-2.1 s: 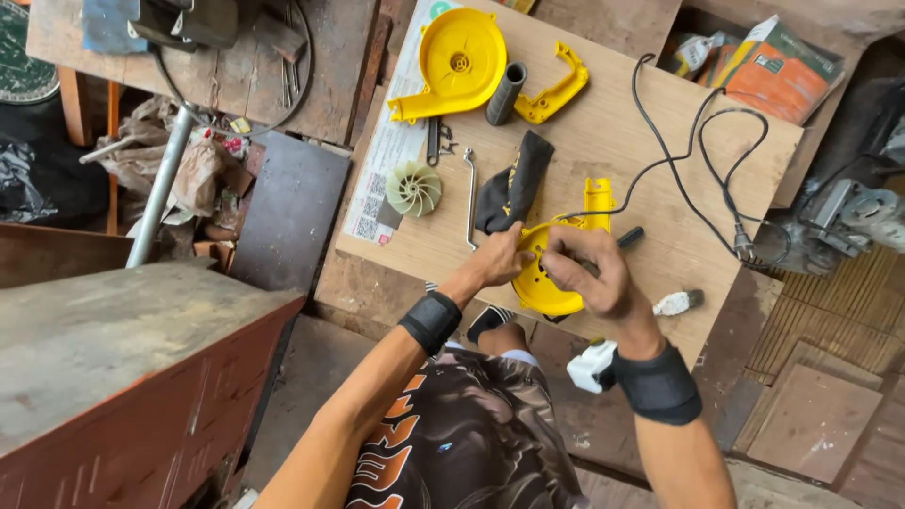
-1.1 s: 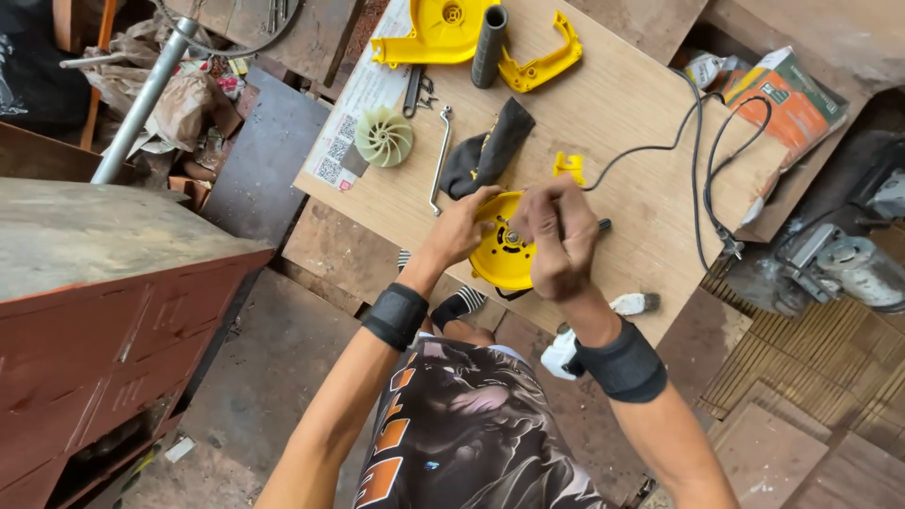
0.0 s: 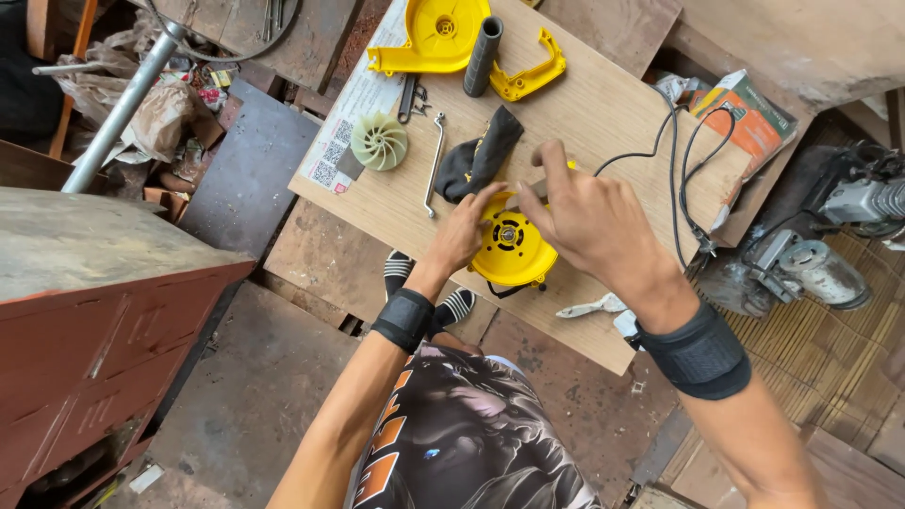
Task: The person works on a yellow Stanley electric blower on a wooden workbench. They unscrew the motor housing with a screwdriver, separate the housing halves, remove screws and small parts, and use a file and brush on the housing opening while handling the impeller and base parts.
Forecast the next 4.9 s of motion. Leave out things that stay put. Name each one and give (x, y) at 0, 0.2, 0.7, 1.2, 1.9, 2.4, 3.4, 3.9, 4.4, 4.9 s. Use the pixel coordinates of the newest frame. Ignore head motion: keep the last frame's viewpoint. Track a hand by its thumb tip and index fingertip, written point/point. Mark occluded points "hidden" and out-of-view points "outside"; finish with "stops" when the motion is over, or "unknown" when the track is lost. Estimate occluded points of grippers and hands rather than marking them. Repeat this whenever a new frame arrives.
left hand: (487, 229)/(504, 187) (487, 220)/(490, 183) (485, 218)/(489, 183) (484, 218)/(490, 194) (498, 221)/(498, 207) stops
right hand: (523, 191)/(546, 166) (511, 214)/(519, 193) (512, 230)/(510, 204) (497, 214)/(511, 191) (544, 222)/(506, 203) (526, 223)/(519, 206) (533, 223)/(481, 209) (547, 231)/(498, 209) (552, 234)/(527, 202) (540, 228)/(523, 199)

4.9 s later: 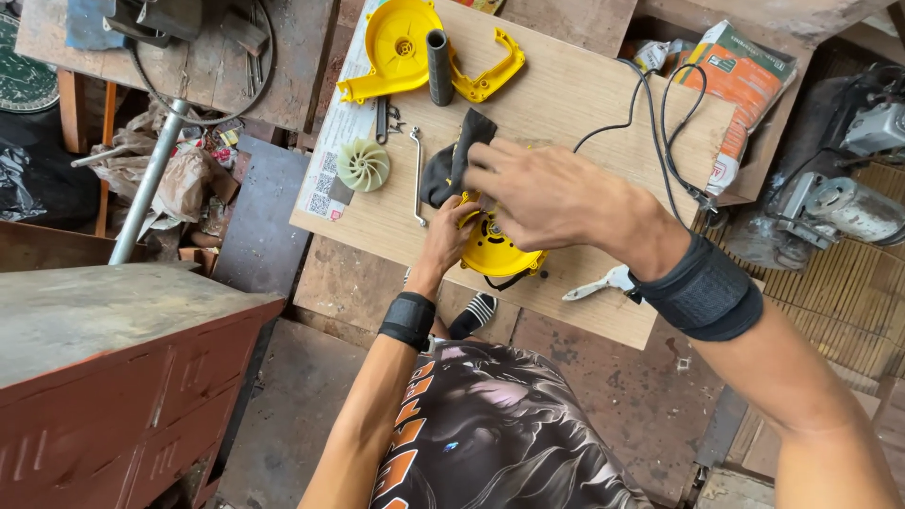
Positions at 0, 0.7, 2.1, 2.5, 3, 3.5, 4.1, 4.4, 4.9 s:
left hand: (480, 221)/(483, 207) (479, 222)/(480, 207) (486, 231)/(481, 205) (476, 228)/(463, 196) (471, 220)/(469, 191) (478, 222)/(480, 207) (480, 218)/(478, 204) (487, 217)/(490, 199) (489, 219)/(480, 206)
right hand: (501, 207)/(479, 185) (495, 187)/(450, 132) (474, 233)/(475, 186) (494, 213)/(468, 184) (481, 245)/(474, 196) (510, 218)/(458, 197) (474, 203)/(488, 171) (481, 215)/(474, 179) (481, 213)/(485, 158)

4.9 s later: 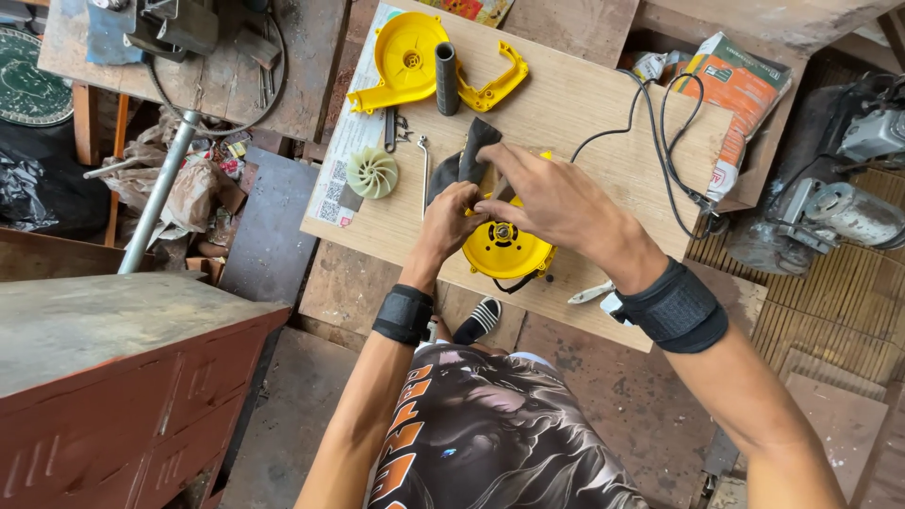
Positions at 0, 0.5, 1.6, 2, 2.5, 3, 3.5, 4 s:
yellow blower motor housing with cord: (508, 238) (507, 239) (534, 226) (525, 222) (526, 222) (523, 220) (520, 224) (518, 225)
long wooden-handled screwdriver: (503, 191) (511, 192) (641, 288) (620, 274) (616, 277) (647, 190) (567, 180) (547, 178)
left hand: (492, 215)/(483, 202) (494, 213)/(486, 202) (544, 269)/(518, 182) (528, 271)/(538, 184) (528, 271)/(537, 183) (485, 206)/(467, 171) (490, 205)/(484, 204) (490, 205)/(487, 204)
right hand: (482, 208)/(487, 154) (489, 208)/(490, 146) (556, 270)/(565, 205) (559, 249)/(548, 216) (562, 254)/(546, 212) (639, 190)/(644, 162) (604, 162)/(618, 148) (574, 162)/(586, 155)

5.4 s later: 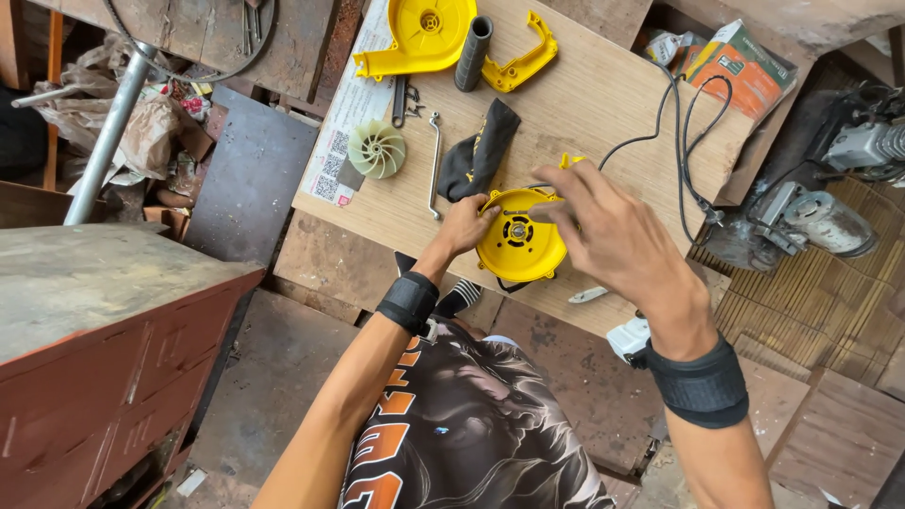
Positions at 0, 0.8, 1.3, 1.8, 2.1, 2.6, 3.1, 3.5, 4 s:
yellow blower motor housing with cord: (523, 235) (521, 234) (520, 239) (533, 255) (540, 264) (531, 215) (521, 178) (505, 185) (543, 191)
long wooden-handled screwdriver: (549, 211) (545, 222) (546, 227) (673, 279) (709, 319) (675, 330) (670, 340) (683, 338) (683, 324)
left hand: (498, 206)/(495, 204) (494, 206)/(490, 206) (495, 213)/(491, 209) (518, 229)/(509, 219) (526, 237)/(518, 225) (524, 209)/(529, 190) (538, 205)/(554, 190) (529, 242)/(547, 218) (551, 224)/(577, 198)
right hand: (550, 216)/(548, 158) (540, 237)/(538, 189) (558, 236)/(552, 194) (699, 285)/(731, 260) (701, 334)/(697, 302) (676, 334)/(665, 317) (670, 352)/(659, 337) (687, 346)/(674, 331) (688, 330)/(675, 319)

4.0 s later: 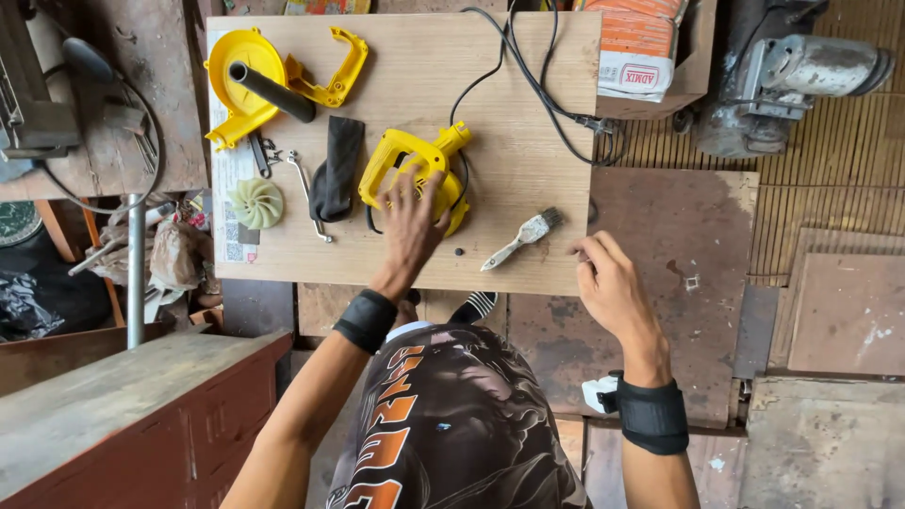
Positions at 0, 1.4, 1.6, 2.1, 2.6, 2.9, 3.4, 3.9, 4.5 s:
yellow blower motor housing with cord: (414, 181) (426, 189) (428, 190) (399, 197) (416, 216) (416, 223) (443, 243) stops
long wooden-handled screwdriver: (583, 254) (591, 255) (589, 257) (566, 237) (540, 216) (536, 203) (434, 196) (405, 191) (418, 207)
left hand: (441, 206)/(445, 175) (454, 201)/(419, 158) (454, 210)/(421, 166) (375, 180)/(376, 180) (361, 209)/(392, 205) (393, 268)/(396, 264) (405, 270)/(408, 265) stops
right hand: (587, 259)/(575, 252) (594, 262)/(583, 253) (593, 263)/(582, 253) (583, 251)/(571, 226) (553, 233)/(538, 208) (531, 204)/(525, 178) (474, 211)/(509, 200) (436, 199)/(447, 188) (445, 213)/(457, 196)

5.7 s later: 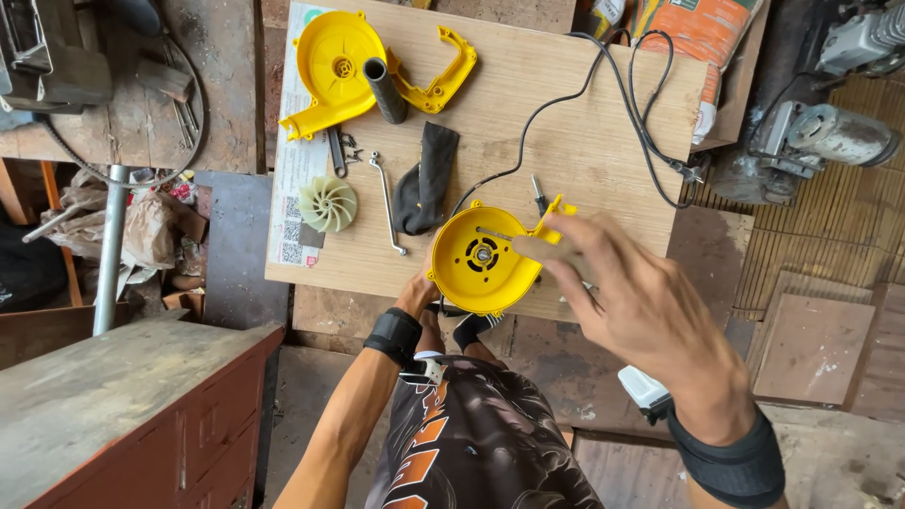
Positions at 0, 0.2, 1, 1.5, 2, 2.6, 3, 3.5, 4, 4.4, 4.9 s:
yellow blower motor housing with cord: (486, 257) (484, 253) (470, 226) (476, 190) (480, 185) (481, 193) (461, 188) (500, 192) (500, 197) (486, 204) (478, 209)
long wooden-handled screwdriver: (540, 249) (537, 247) (617, 268) (643, 289) (670, 259) (704, 238) (718, 260) (710, 264) (778, 271) (609, 235) (535, 232)
black cloth dust bag: (426, 180) (426, 180) (429, 175) (412, 148) stops
left hand: (439, 237)/(459, 244) (442, 229)/(464, 239) (432, 199)/(450, 207) (514, 212)/(488, 172) (509, 221)/(490, 176) (487, 193)/(442, 163) (445, 177)/(428, 161) (522, 215)/(503, 172) (519, 221)/(496, 174) (502, 246)/(478, 183) (505, 205)/(496, 196)
right hand: (550, 267)/(551, 210) (552, 279)/(551, 215) (643, 297)/(651, 270) (658, 314)/(659, 300) (684, 292)/(681, 273) (706, 270)/(728, 262) (704, 268)/(733, 253) (690, 276)/(720, 254) (763, 275)/(776, 254) (615, 253)/(607, 211) (569, 263)/(566, 245)

